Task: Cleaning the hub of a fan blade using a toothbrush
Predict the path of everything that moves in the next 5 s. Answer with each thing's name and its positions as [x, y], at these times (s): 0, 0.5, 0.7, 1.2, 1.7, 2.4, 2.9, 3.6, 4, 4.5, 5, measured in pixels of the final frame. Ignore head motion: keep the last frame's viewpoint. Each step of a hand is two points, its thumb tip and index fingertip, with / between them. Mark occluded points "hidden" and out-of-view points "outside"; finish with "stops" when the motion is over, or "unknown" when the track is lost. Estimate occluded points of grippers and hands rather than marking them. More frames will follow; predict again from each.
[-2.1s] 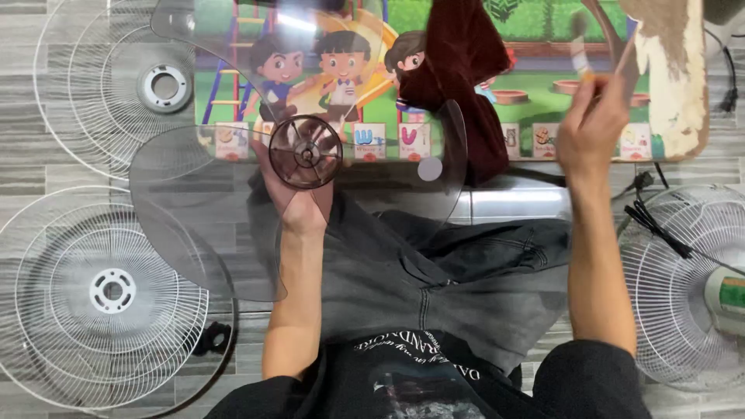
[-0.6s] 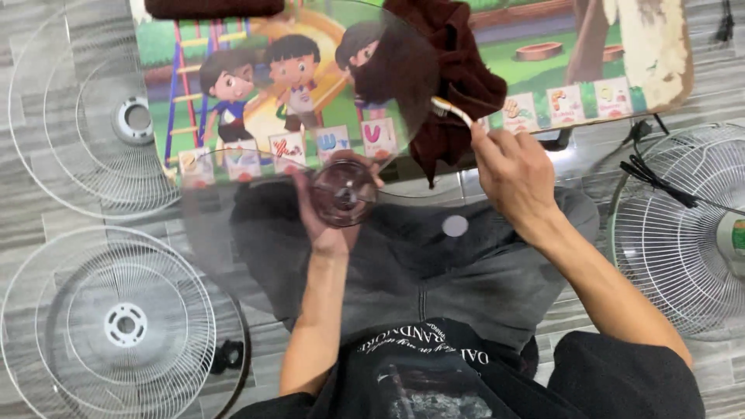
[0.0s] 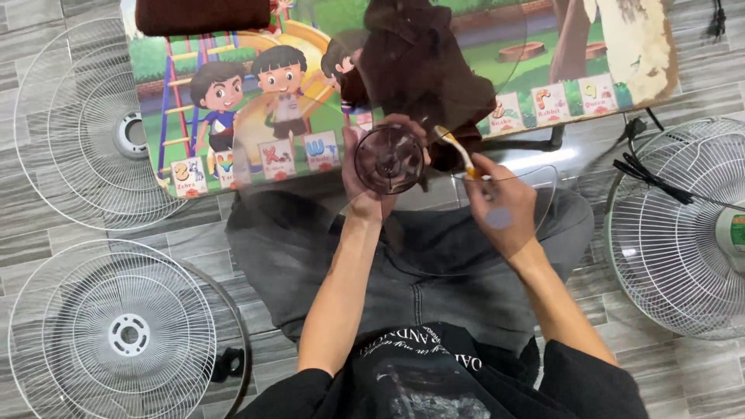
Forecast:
translucent gray fan blade: [389, 159] [378, 159] [383, 136] [403, 108] [408, 131] [372, 142] [287, 79] [231, 63] [228, 56] [200, 55] [215, 60]
white and orange toothbrush: [464, 159] [442, 161] [440, 153] [410, 169] [427, 177] [448, 180] [371, 120] [318, 112] [312, 97] [337, 104] [319, 93]
left hand: [342, 131]/[399, 115] [325, 117]/[371, 131] [335, 112]/[392, 96] [377, 77]/[427, 71] [371, 87]/[429, 99] [309, 130]/[381, 92] [205, 76]/[261, 13] [162, 48]/[223, 4] [150, 43]/outside [101, 27]/outside [109, 31]/outside
right hand: [467, 176]/[471, 156] [445, 183]/[443, 173] [441, 174]/[437, 169] [416, 176]/[407, 191] [437, 182]/[436, 209] [477, 208]/[468, 179] [416, 143]/[396, 101] [344, 126]/[375, 163] [334, 117]/[326, 95] [366, 142]/[357, 122] [374, 96]/[337, 67]

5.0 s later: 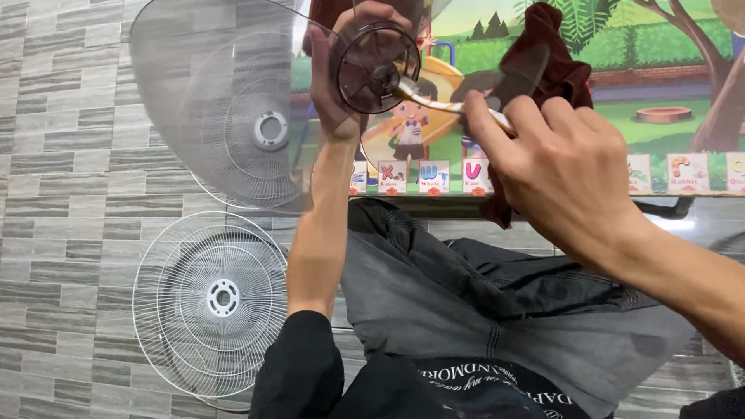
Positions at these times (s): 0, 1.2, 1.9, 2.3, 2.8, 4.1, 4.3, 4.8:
translucent gray fan blade: [376, 68] [373, 65] [348, 53] [383, 61] [402, 77] [407, 82] [427, 86] [361, 72]
white and orange toothbrush: [454, 107] [419, 124] [518, 126] [528, 176] [674, 140] [489, 127] [483, 133] [508, 128]
left hand: [307, 35]/[383, 15] [322, 50]/[376, 16] [280, 43]/[331, 5] [324, 60]/[359, 22] [337, 54]/[404, 18] [339, 85]/[390, 27] [372, 86]/[431, 34] [285, 62]/[349, 22]
right hand: [506, 117]/[478, 86] [447, 142]/[453, 131] [538, 149]/[538, 140] [548, 208]/[552, 181] [666, 182]/[657, 180] [505, 159]/[507, 163] [503, 158]/[518, 163] [529, 163]/[522, 147]

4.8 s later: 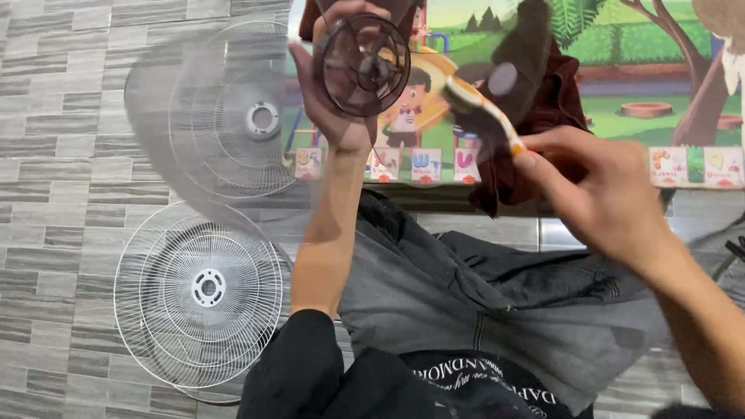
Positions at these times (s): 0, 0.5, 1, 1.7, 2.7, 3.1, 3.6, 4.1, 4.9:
translucent gray fan blade: [363, 64] [413, 65] [420, 79] [421, 80] [401, 77] [365, 64] [383, 125] [395, 129] [316, 60]
white and orange toothbrush: [505, 127] [495, 112] [472, 140] [504, 121] [476, 119] [549, 153] [579, 168] [475, 179] [570, 149]
left hand: [287, 50]/[353, 13] [367, 9]/[428, 13] [370, 35]/[432, 22] [370, 25]/[432, 26] [343, 40]/[403, 17] [297, 45]/[350, 12] [311, 84]/[396, 75] [320, 130]/[388, 87] [246, 11]/[326, 2]
right hand: [524, 162]/[518, 146] [561, 101]/[529, 73] [491, 158]/[503, 165] [537, 123]/[537, 94] [526, 117]/[503, 96] [573, 164]/[581, 175] [586, 190]/[583, 204] [501, 195]/[506, 176] [591, 166]/[600, 168]

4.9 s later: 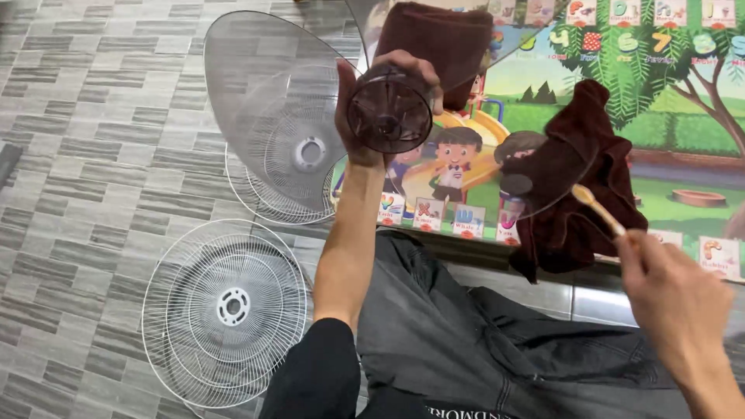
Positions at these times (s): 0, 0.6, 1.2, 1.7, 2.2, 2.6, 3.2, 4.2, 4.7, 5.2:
translucent gray fan blade: [389, 111] [444, 121] [441, 121] [448, 129] [438, 130] [410, 122] [453, 135] [465, 126] [463, 108] [414, 93]
white and orange toothbrush: [609, 219] [522, 188] [511, 181] [490, 188] [489, 210] [625, 239] [642, 263] [546, 164] [498, 152] [582, 195]
left hand: [338, 65]/[409, 68] [377, 94]/[460, 69] [383, 109]/[446, 75] [388, 127]/[458, 82] [375, 124]/[444, 88] [360, 89]/[422, 78] [400, 93]/[467, 88] [422, 92]/[482, 82] [430, 74]/[482, 67] [370, 55]/[431, 54]
right hand: [630, 238]/[638, 242] [541, 214]/[540, 204] [537, 190]/[512, 216] [516, 200]/[523, 184] [511, 215]/[488, 242] [638, 253]/[656, 260] [658, 290]/[666, 269] [561, 194]/[564, 198] [508, 178]/[517, 185] [597, 214]/[604, 216]

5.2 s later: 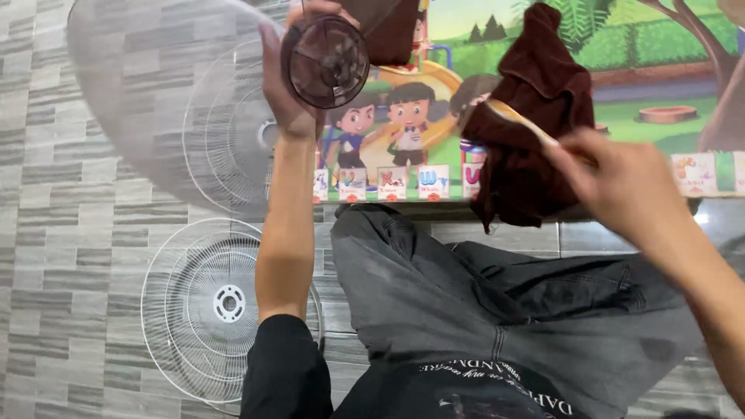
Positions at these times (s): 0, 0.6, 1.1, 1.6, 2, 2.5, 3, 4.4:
translucent gray fan blade: [327, 62] [353, 98] [364, 86] [333, 43] [314, 49] [304, 70] [337, 73] [328, 74]
white and orange toothbrush: [540, 135] [536, 165] [438, 129] [408, 72] [405, 82] [436, 111] [407, 107] [392, 109]
left hand: [262, 28]/[333, 12] [291, 38]/[381, 49] [291, 52]/[379, 29] [269, 14]/outside [231, 22]/outside [218, 45]/[302, 8] [256, 53]/[340, 12] [242, 62]/[326, 17]
right hand: [558, 153]/[566, 153] [582, 198]/[570, 165] [462, 154]/[481, 162] [427, 93]/[446, 100] [428, 103]/[449, 110] [462, 137]/[470, 128] [427, 139]/[446, 147] [410, 128]/[402, 162]

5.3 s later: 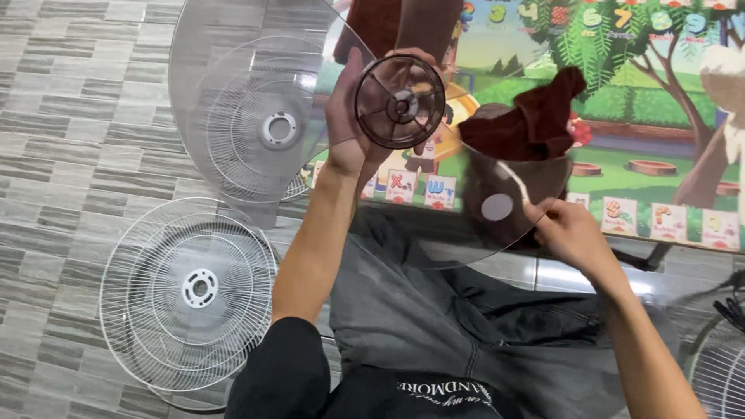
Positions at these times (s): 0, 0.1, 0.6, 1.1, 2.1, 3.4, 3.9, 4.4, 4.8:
translucent gray fan blade: [398, 101] [401, 103] [457, 137] [471, 136] [456, 116] [423, 99] [405, 120] [429, 137] [390, 132]
white and orange toothbrush: [523, 192] [545, 183] [547, 171] [538, 173] [536, 155] [627, 158] [625, 165] [508, 176] [478, 173]
crumpled dark red cloth: [521, 151] [517, 153] [520, 168] stops
left hand: [356, 50]/[431, 57] [360, 57]/[426, 60] [441, 82]/[467, 120] [476, 117]/[491, 94] [445, 98]/[458, 68] [406, 81]/[416, 59] [371, 69]/[433, 81] [391, 103]/[453, 91] [333, 96]/[404, 84]
right hand: [530, 209]/[531, 228] [552, 200]/[546, 218] [583, 163]/[579, 140] [578, 185]/[581, 163] [571, 165]/[581, 140] [630, 187]/[621, 192] [632, 181]/[641, 177] [527, 195]/[546, 167] [502, 206]/[478, 216]

